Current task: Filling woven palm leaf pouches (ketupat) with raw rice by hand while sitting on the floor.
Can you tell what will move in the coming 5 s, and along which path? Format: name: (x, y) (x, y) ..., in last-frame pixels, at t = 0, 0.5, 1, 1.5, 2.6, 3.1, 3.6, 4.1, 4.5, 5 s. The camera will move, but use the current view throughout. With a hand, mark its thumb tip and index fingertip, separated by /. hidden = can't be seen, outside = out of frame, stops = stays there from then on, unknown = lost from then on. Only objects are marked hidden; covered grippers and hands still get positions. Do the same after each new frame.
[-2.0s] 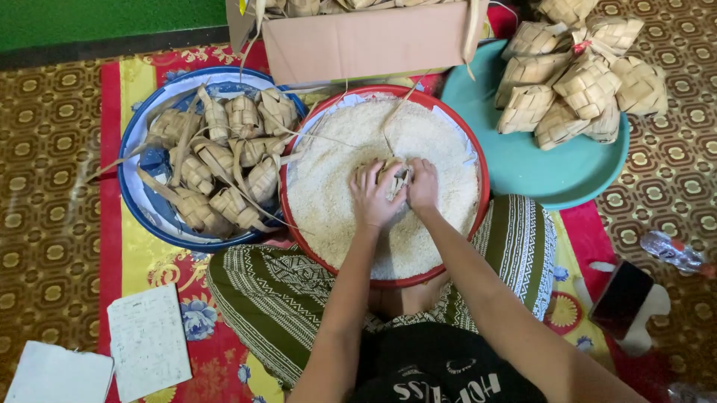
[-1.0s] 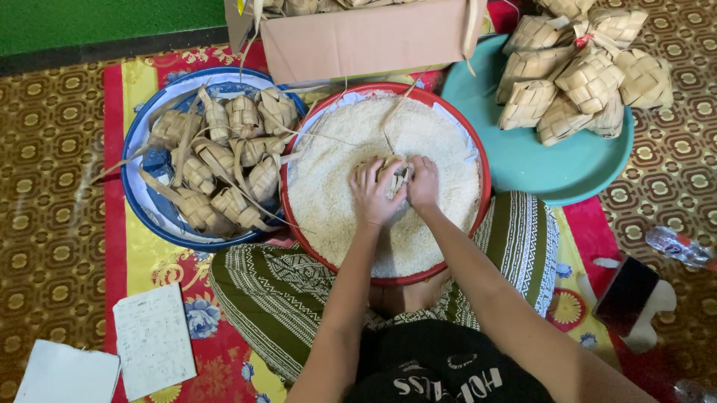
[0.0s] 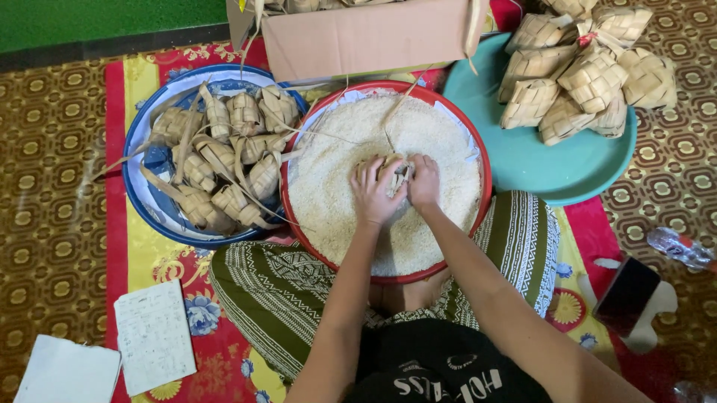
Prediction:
right hand: (409, 168)/(408, 161) (410, 168)/(407, 161) (410, 167)/(408, 162) (409, 168)/(408, 162) (409, 168)/(409, 161) (409, 168)/(408, 161) (446, 130)/(429, 145) (443, 147)/(431, 145) (433, 128)/(411, 145) (420, 152)/(412, 152)

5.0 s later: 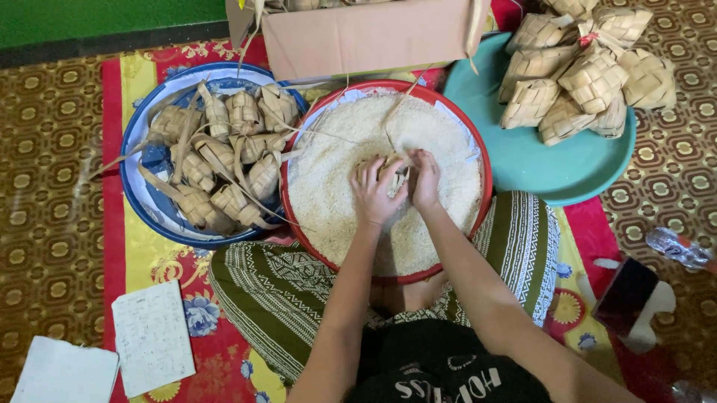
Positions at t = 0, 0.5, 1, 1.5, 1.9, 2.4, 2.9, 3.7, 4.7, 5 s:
right hand: (420, 152)/(412, 151) (432, 124)/(410, 139) (415, 155)/(408, 159) (436, 135)/(420, 139) (421, 146)/(414, 143) (446, 161)/(438, 159) (412, 143)/(401, 149) (422, 146)/(407, 154) (433, 148)/(417, 150) (430, 149)/(422, 147)

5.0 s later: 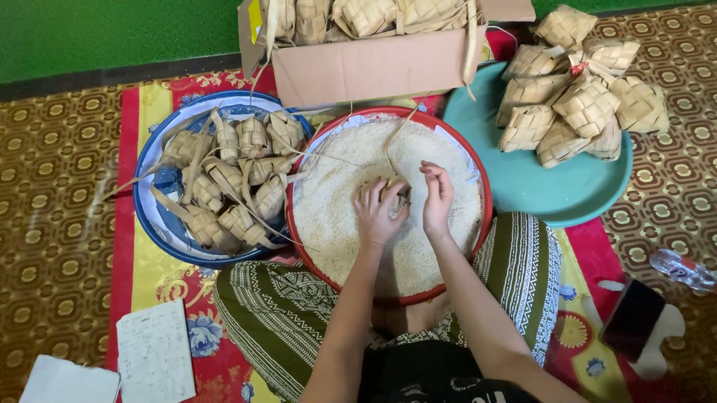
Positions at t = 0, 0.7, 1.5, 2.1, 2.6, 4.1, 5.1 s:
right hand: (429, 171)/(421, 170) (446, 165)/(432, 162) (428, 182)/(424, 179) (419, 161)/(402, 169) (443, 171)/(437, 172) (450, 187)/(442, 186) (434, 185)/(428, 182)

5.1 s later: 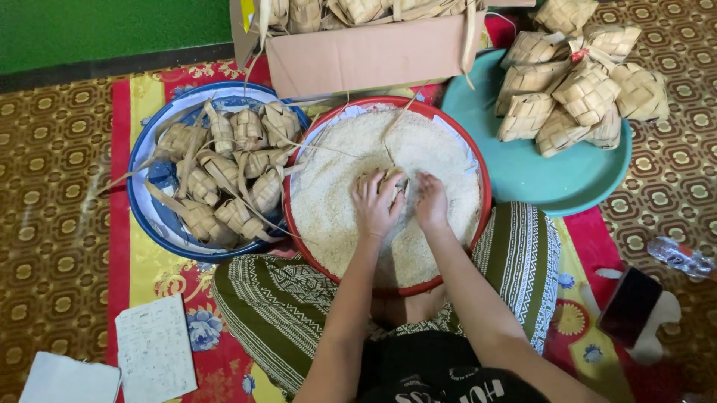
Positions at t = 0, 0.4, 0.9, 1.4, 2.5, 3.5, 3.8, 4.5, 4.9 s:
left hand: (402, 188)/(402, 172) (402, 188)/(400, 172) (402, 190)/(401, 173) (401, 188)/(401, 172) (401, 188)/(399, 170) (378, 171)/(375, 157) (375, 170)/(379, 154) (407, 180)/(393, 160) (397, 193)/(412, 170)
right hand: (432, 174)/(425, 171) (437, 151)/(425, 153) (442, 165)/(435, 165) (446, 165)/(436, 164) (445, 162)/(434, 161) (401, 216)/(405, 193) (401, 208)/(403, 190) (400, 196)/(405, 183) (401, 192)/(406, 185)

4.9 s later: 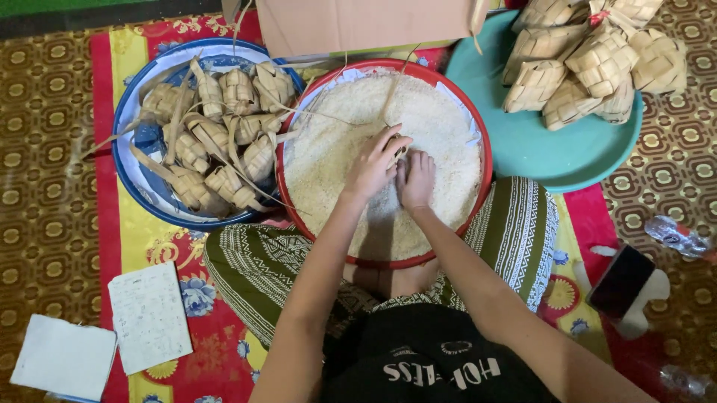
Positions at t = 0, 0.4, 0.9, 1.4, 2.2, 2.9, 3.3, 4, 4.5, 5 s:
left hand: (394, 164)/(411, 140) (406, 168)/(402, 140) stops
right hand: (398, 163)/(404, 156) (407, 171)/(408, 153) (426, 136)/(419, 135) (452, 122)/(440, 122) (439, 114)/(423, 114) (456, 133)/(445, 131) (425, 120)/(411, 125) (451, 133)/(440, 131) (428, 121)/(419, 121) (453, 134)/(443, 131)

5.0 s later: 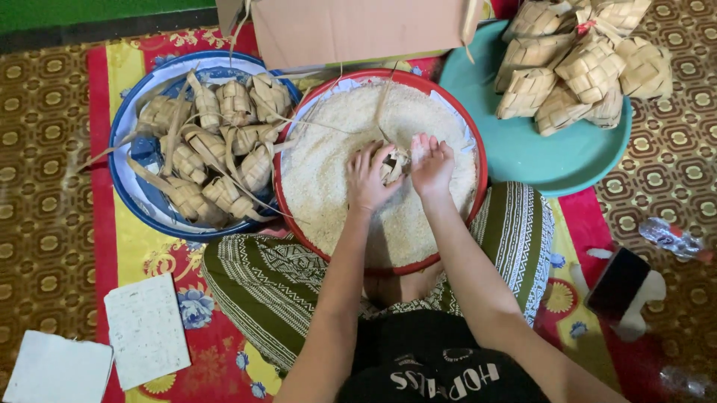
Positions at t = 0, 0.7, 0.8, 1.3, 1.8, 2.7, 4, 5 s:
right hand: (445, 141)/(435, 139) (422, 147)/(418, 147) (432, 147)/(419, 142) (410, 128)/(397, 130) (429, 151)/(420, 148) (418, 153)/(415, 150) (440, 146)/(431, 142) (439, 143)/(434, 148)

